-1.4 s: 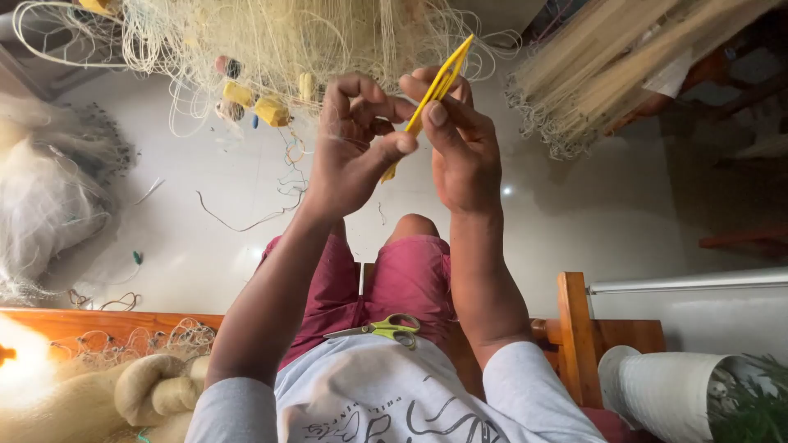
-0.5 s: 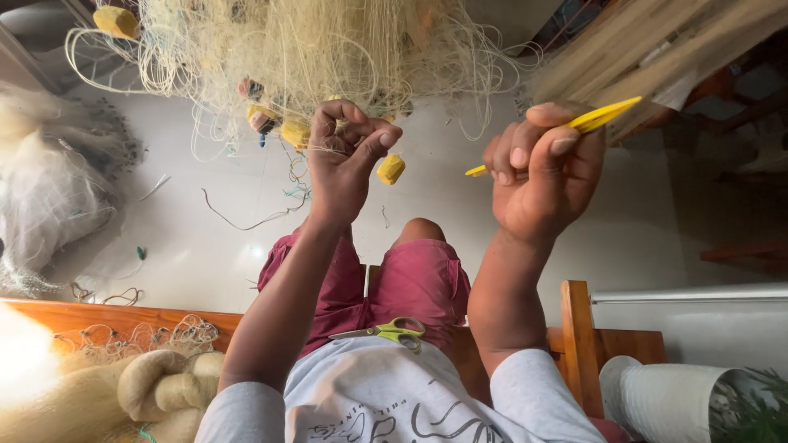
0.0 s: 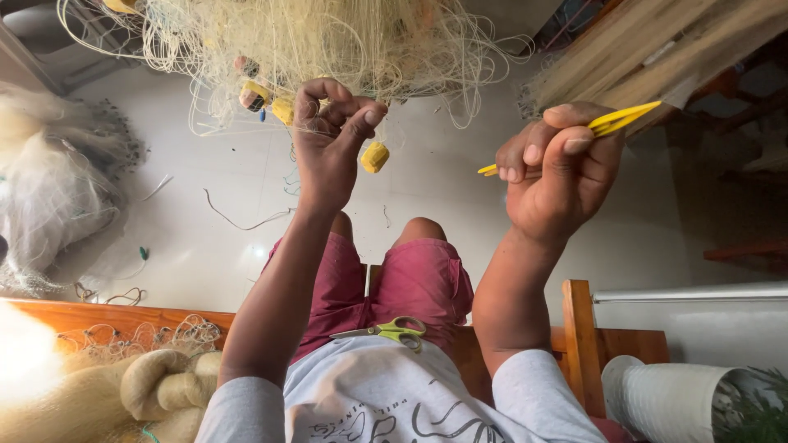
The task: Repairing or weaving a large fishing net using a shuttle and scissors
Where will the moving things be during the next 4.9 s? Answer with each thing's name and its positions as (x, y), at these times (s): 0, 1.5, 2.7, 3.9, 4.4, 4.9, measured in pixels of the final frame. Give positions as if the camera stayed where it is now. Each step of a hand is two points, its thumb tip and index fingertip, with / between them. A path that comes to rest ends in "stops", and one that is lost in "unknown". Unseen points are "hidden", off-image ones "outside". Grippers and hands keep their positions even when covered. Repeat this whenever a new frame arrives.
yellow netting shuttle: (573, 134) (426, 136) (476, 125) (425, 126) (442, 95) (413, 73)
pale fishing net with yellow floats: (314, 49) (305, 42) (322, 45) (302, 45) (295, 45) (313, 44)
left hand: (372, 115)/(342, 99) (393, 126)/(368, 120) (379, 113)/(350, 102) (373, 120)/(344, 111) (318, 89)/(309, 89) (345, 97)/(330, 107)
right hand: (577, 134)/(560, 120) (403, 135)/(402, 123) (440, 120)/(436, 127) (387, 124)/(385, 114) (393, 92)/(396, 87) (374, 83)/(375, 83)

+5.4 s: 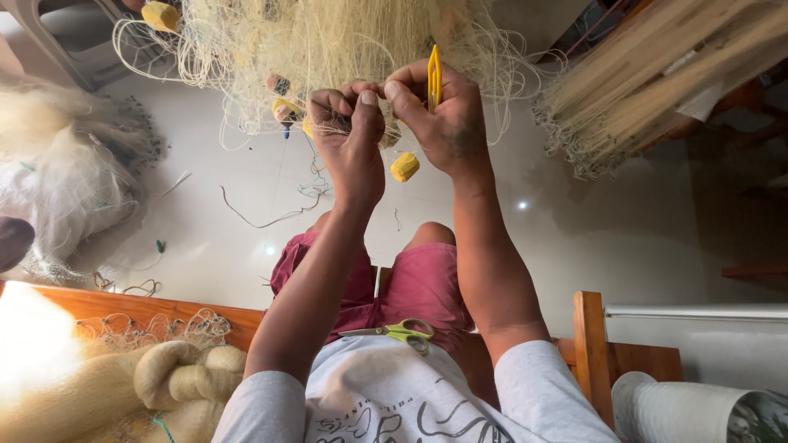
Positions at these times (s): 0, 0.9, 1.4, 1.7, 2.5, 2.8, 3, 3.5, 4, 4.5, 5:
yellow netting shuttle: (435, 80) (431, 82) (401, 89) (393, 85) (396, 186) (409, 124) (433, 94) (490, 193) (422, 175) (452, 215) (424, 86)
pale fishing net with yellow floats: (339, 52) (312, 50) (312, 47) (329, 50) (346, 54) (345, 53) (340, 51) (331, 53) (334, 55) (343, 55) (349, 50)
left hand: (366, 101)/(343, 112) (358, 99)/(333, 115) (358, 92)/(329, 106) (362, 94)/(334, 108) (388, 103)/(357, 113) (384, 102)/(354, 111) (381, 100)/(350, 110) (375, 99)/(349, 109) (384, 106)/(353, 121) (371, 106)/(346, 119) (347, 77)/(337, 98)
right hand: (390, 95)/(390, 92) (382, 98)/(381, 96) (388, 81)/(388, 87) (397, 78)/(392, 92) (403, 193)/(391, 178) (418, 135)/(406, 125) (442, 101)/(466, 64) (491, 191)/(479, 178) (405, 175)/(402, 201) (426, 214)/(427, 233) (424, 85)/(432, 75)

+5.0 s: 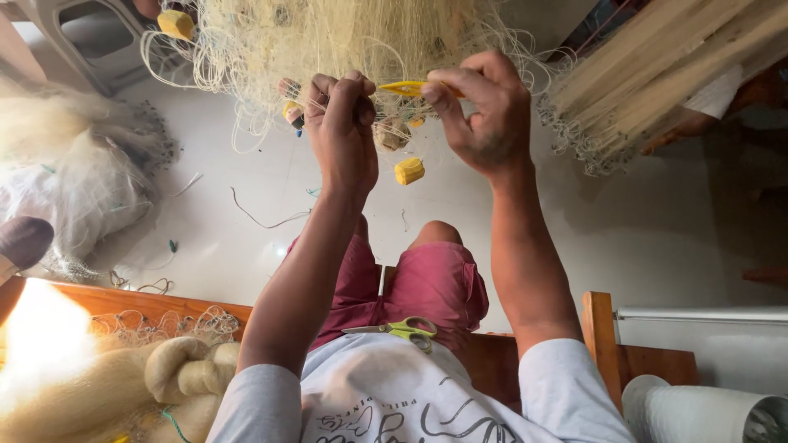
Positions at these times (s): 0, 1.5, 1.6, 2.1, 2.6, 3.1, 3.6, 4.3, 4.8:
yellow netting shuttle: (425, 89) (419, 208) (445, 209) (455, 148) (416, 79) (572, 39) (431, 187) (443, 125) (401, 92)
pale fishing net with yellow floats: (351, 55) (341, 56) (343, 60) (352, 59) (341, 46) (316, 49) (338, 56) (336, 64) (307, 58)
left hand: (349, 81)/(340, 102) (382, 91)/(347, 100) (383, 90)/(348, 103) (356, 92)/(355, 111) (356, 76)/(351, 93) (344, 78)/(350, 91) (353, 102)/(344, 115) (340, 131)/(347, 121) (332, 111)/(341, 103)
right hand: (424, 87)/(432, 77) (395, 211)/(383, 204) (407, 204)/(396, 198) (443, 149)/(425, 125) (413, 76)/(415, 66) (569, 53)/(538, 32) (417, 198)/(410, 186) (461, 123)/(445, 101) (399, 73)/(407, 68)

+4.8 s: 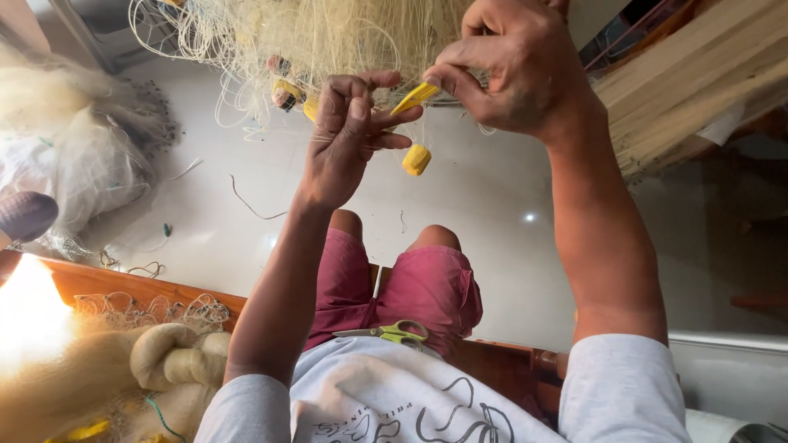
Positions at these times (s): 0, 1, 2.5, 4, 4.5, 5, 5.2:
yellow netting shuttle: (431, 90) (685, 196) (552, 58) hidden (434, 229) (448, 105) (449, 108)
pale fishing net with yellow floats: (339, 47) (366, 60) (378, 58) (352, 58) (380, 58) (386, 51) (378, 49)
left hand: (359, 103)/(367, 96) (376, 116)/(384, 109) (409, 126)/(403, 107) (403, 128)/(394, 107) (417, 136)/(389, 113) (392, 114)/(390, 108) (383, 96)/(398, 97)
right hand: (431, 70)/(440, 66) (749, 231)/(750, 172) (543, 98)/(541, 76) outside/(465, 38) (419, 237)/(405, 193) (451, 108)/(456, 95) (443, 106)/(448, 99)

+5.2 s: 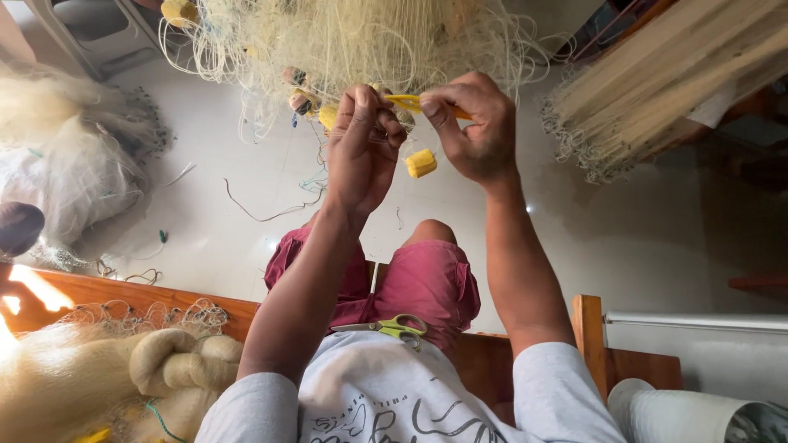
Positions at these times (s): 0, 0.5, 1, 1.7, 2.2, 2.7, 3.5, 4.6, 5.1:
yellow netting shuttle: (427, 106) (457, 143) (440, 166) (492, 147) (476, 98) (450, 71) (534, 278) (522, 126) (453, 193)
pale fishing net with yellow floats: (352, 49) (327, 42) (330, 49) (343, 44) (366, 42) (370, 48) (361, 53) (351, 51) (349, 58)
left hand: (360, 96)/(376, 96) (362, 100)/(373, 100) (389, 113)/(369, 107) (345, 97)/(331, 88) (394, 96)/(370, 88) (421, 106)/(394, 100) (443, 126)/(394, 115) (408, 109)/(386, 114) (398, 109)/(378, 116)
right hand: (420, 104)/(425, 97) (447, 139)/(452, 126) (426, 172)/(420, 178) (463, 144)/(446, 142) (482, 94)/(472, 75) (440, 79)/(460, 37) (530, 288)/(518, 252) (500, 127)/(511, 111) (440, 196)/(437, 185)

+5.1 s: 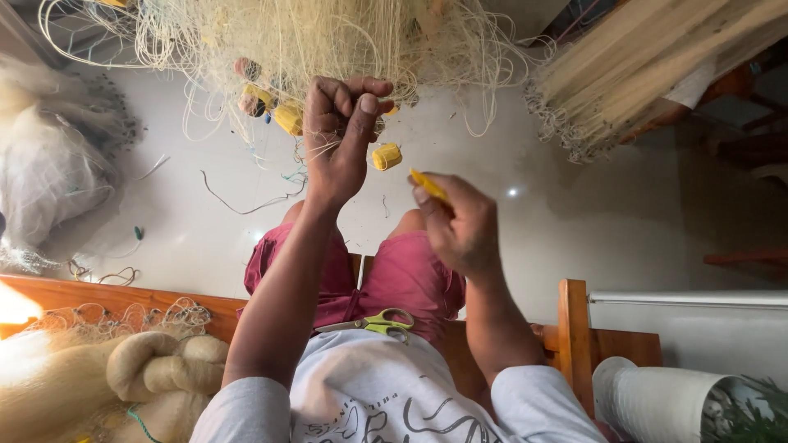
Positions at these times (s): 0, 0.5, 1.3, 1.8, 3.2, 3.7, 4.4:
yellow netting shuttle: (431, 188) (407, 227) (421, 115) (424, 67) (442, 299) (443, 32) (400, 41)
pale fishing net with yellow floats: (314, 49) (322, 52) (319, 36) (315, 26) (300, 53) (282, 44) (292, 41)
left hand: (369, 103)/(348, 110) (369, 107)/(331, 118) (340, 76)/(322, 108) (351, 59)/(336, 90) (377, 103)/(343, 110) (305, 67)/(315, 88) (306, 63)/(315, 83)
right hand: (417, 192)/(414, 180) (385, 224)/(374, 210) (433, 112)/(429, 100) (419, 55)/(419, 51) (444, 306)/(425, 291) (400, 41)/(390, 30) (389, 48)/(380, 21)

